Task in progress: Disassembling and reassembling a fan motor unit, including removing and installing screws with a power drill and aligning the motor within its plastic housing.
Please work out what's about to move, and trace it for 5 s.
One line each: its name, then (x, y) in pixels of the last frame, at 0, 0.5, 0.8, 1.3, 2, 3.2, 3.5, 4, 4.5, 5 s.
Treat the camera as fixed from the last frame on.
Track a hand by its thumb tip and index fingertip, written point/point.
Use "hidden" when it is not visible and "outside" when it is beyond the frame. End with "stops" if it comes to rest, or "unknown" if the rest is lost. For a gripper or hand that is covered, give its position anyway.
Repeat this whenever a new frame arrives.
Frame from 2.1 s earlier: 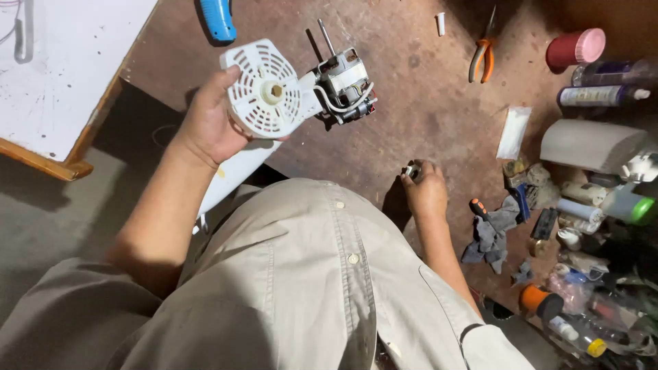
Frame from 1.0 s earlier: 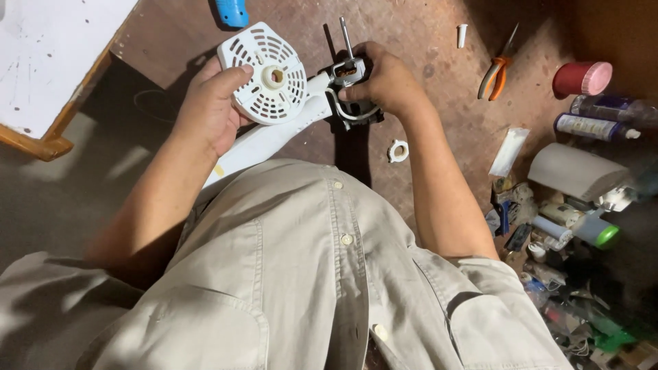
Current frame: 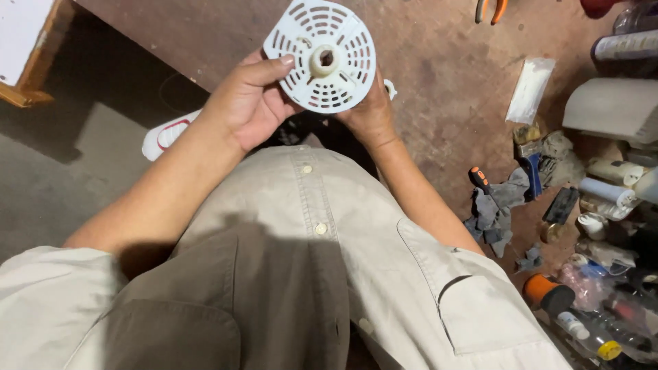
white slotted motor cover: (322, 57) (332, 70) (336, 70) (347, 87) (342, 95) (347, 99) (347, 101) (337, 101) (338, 109) (338, 117)
fan motor on white arm: (328, 64) (332, 87) (331, 89) (328, 88) hidden hidden hidden hidden (345, 84) (352, 84)
left hand: (295, 64)/(298, 41) (318, 95)/(327, 106) (320, 98)/(287, 116) (336, 107)/(326, 51) (324, 105)/(328, 77) (333, 132)/(357, 42) (337, 122)/(365, 79) (332, 121)/(353, 83) (332, 127)/(348, 91) (323, 138)/(350, 103)
right hand: (321, 99)/(354, 53) (323, 93)/(345, 60) (327, 92)/(342, 62) (347, 107)/(355, 83) (356, 99)/(355, 91) (357, 105)/(354, 99) (357, 105)/(353, 102) (368, 103)/(377, 97) outside outside

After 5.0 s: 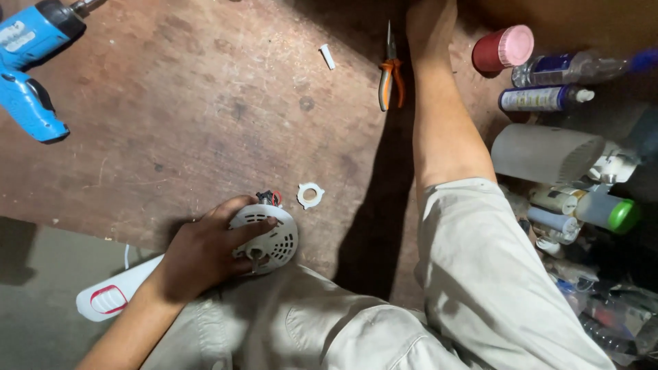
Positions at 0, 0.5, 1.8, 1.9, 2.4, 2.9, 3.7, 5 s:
white slotted motor cover: (263, 238) (259, 229) (269, 220) stops
left hand: (253, 262)/(271, 224) (247, 259)/(267, 213) (266, 249)/(276, 206) (268, 249)/(279, 205) (269, 249)/(280, 205) (264, 248)/(284, 208) (271, 251)/(283, 206) (263, 246)/(284, 211)
right hand: (414, 16)/(416, 17) (344, 149)/(346, 151) (276, 228)/(279, 228) (278, 229)/(280, 228) (277, 229)/(279, 232) (276, 231)/(284, 236) (283, 229)/(287, 225) (279, 235)/(280, 238)

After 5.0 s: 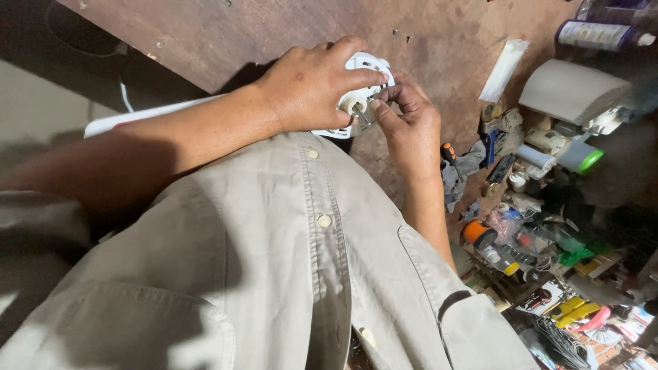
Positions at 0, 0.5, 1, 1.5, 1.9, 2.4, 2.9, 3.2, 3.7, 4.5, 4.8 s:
white slotted motor cover: (357, 94) (357, 94) (359, 94) (360, 93) (359, 94) (351, 107) stops
blue cordless drill: hidden hidden hidden hidden hidden outside outside outside (498, 69) (475, 179) (472, 178)
small metal screw: (371, 97) (374, 96) (374, 95) (376, 96) (394, 96) (378, 64) (389, 60) (397, 56) (419, 47) (346, 68) (342, 70)
left hand: (346, 115)/(383, 79) (351, 120)/(383, 77) (346, 114)/(382, 78) (348, 118)/(383, 77) (359, 129)/(385, 71) outside outside outside (419, 52)/(432, 37) (345, 72)/(343, 61) (340, 74)/(338, 64)
right hand: (375, 104)/(378, 107) (374, 102)/(379, 107) (376, 102)/(380, 109) (378, 103)/(380, 107) (397, 102)/(399, 102) (385, 64)/(377, 53) (397, 88)/(393, 69) (440, 80)/(437, 58) (464, 125)/(419, 102) (457, 224)/(461, 179) (455, 223)/(461, 183)

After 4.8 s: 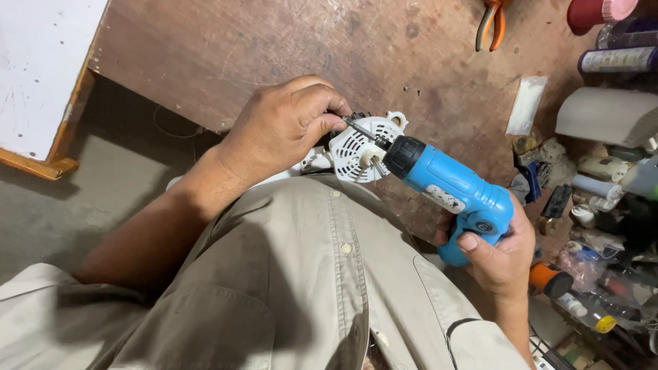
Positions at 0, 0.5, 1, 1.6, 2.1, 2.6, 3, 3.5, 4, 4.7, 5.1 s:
blue cordless drill: (452, 187) (449, 206) (451, 213) (445, 209) (444, 215) (437, 221) (426, 230) (434, 218) (444, 216) (451, 219) (443, 211)
small metal screw: (344, 118) (345, 141) (341, 145) (340, 152) (341, 146) (341, 153) (339, 160) (340, 150) (356, 147) (392, 150) (385, 150)
left hand: (344, 121)/(341, 115) (351, 145)/(343, 142) (344, 150)/(336, 137) (329, 131)/(325, 143) (348, 142)/(336, 137) (346, 150)/(333, 146) (324, 146)/(324, 159) (345, 154)/(343, 142) (345, 159)/(355, 119) (360, 171)/(396, 119) (359, 168)/(391, 119)
right hand: (463, 238)/(470, 202) (452, 244)/(484, 207) (452, 252)/(485, 215) (445, 254)/(469, 209) (440, 260)/(473, 219) (435, 266)/(465, 227) (428, 271)/(457, 230) (430, 261)/(459, 224) (438, 260)/(465, 225) (442, 255)/(472, 233) (436, 250)/(466, 223)

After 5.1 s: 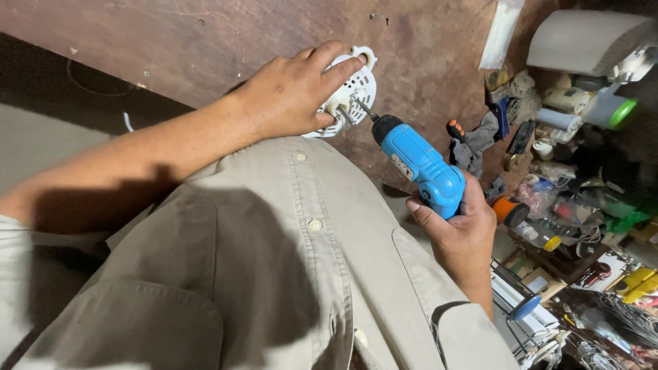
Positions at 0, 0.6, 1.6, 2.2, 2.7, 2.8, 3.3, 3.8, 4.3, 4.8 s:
blue cordless drill: (423, 164) (419, 162) (411, 157) (412, 156) (414, 153) (413, 153) (412, 153) (410, 154) stops
right hand: (413, 204)/(443, 173) (411, 201)/(442, 170) (397, 199)/(440, 160) (399, 197)/(441, 159) (401, 195)/(441, 157) (401, 195)/(441, 159) (399, 196)/(440, 159) (398, 196)/(439, 158) (396, 196)/(437, 159) (395, 199)/(431, 157)

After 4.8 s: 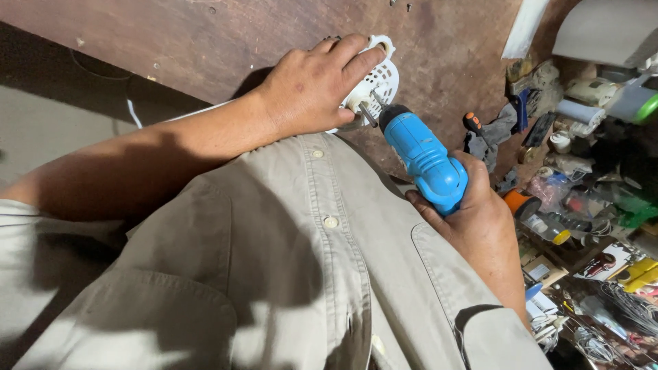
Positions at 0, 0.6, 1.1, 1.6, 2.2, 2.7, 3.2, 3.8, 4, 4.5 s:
white slotted motor cover: (361, 88) (347, 75) (345, 71) (351, 65) (348, 67) (286, 25) outside outside outside outside
fan motor on white arm: hidden (319, 54) (316, 49) (326, 40) (326, 44) (282, 45) outside outside outside outside
blue cordless drill: (425, 157) (429, 139) (430, 132) (411, 118) (458, 92) (416, 97) (425, 95) stops
left hand: (345, 112)/(380, 49) (298, 134)/(298, 36) (301, 131)/(299, 45) (324, 118)/(307, 31) (308, 110)/(316, 43) (273, 91)/(259, 25) (283, 38)/outside (277, 31)/outside (283, 38)/outside (289, 35)/outside
right hand: (412, 202)/(451, 159) (412, 183)/(457, 140) (414, 172)/(451, 144) (391, 151)/(429, 120) (438, 114)/(475, 89) (397, 124)/(425, 94) (347, 75)/(389, 9) (302, 54)/outside (309, 59)/outside (311, 51)/outside

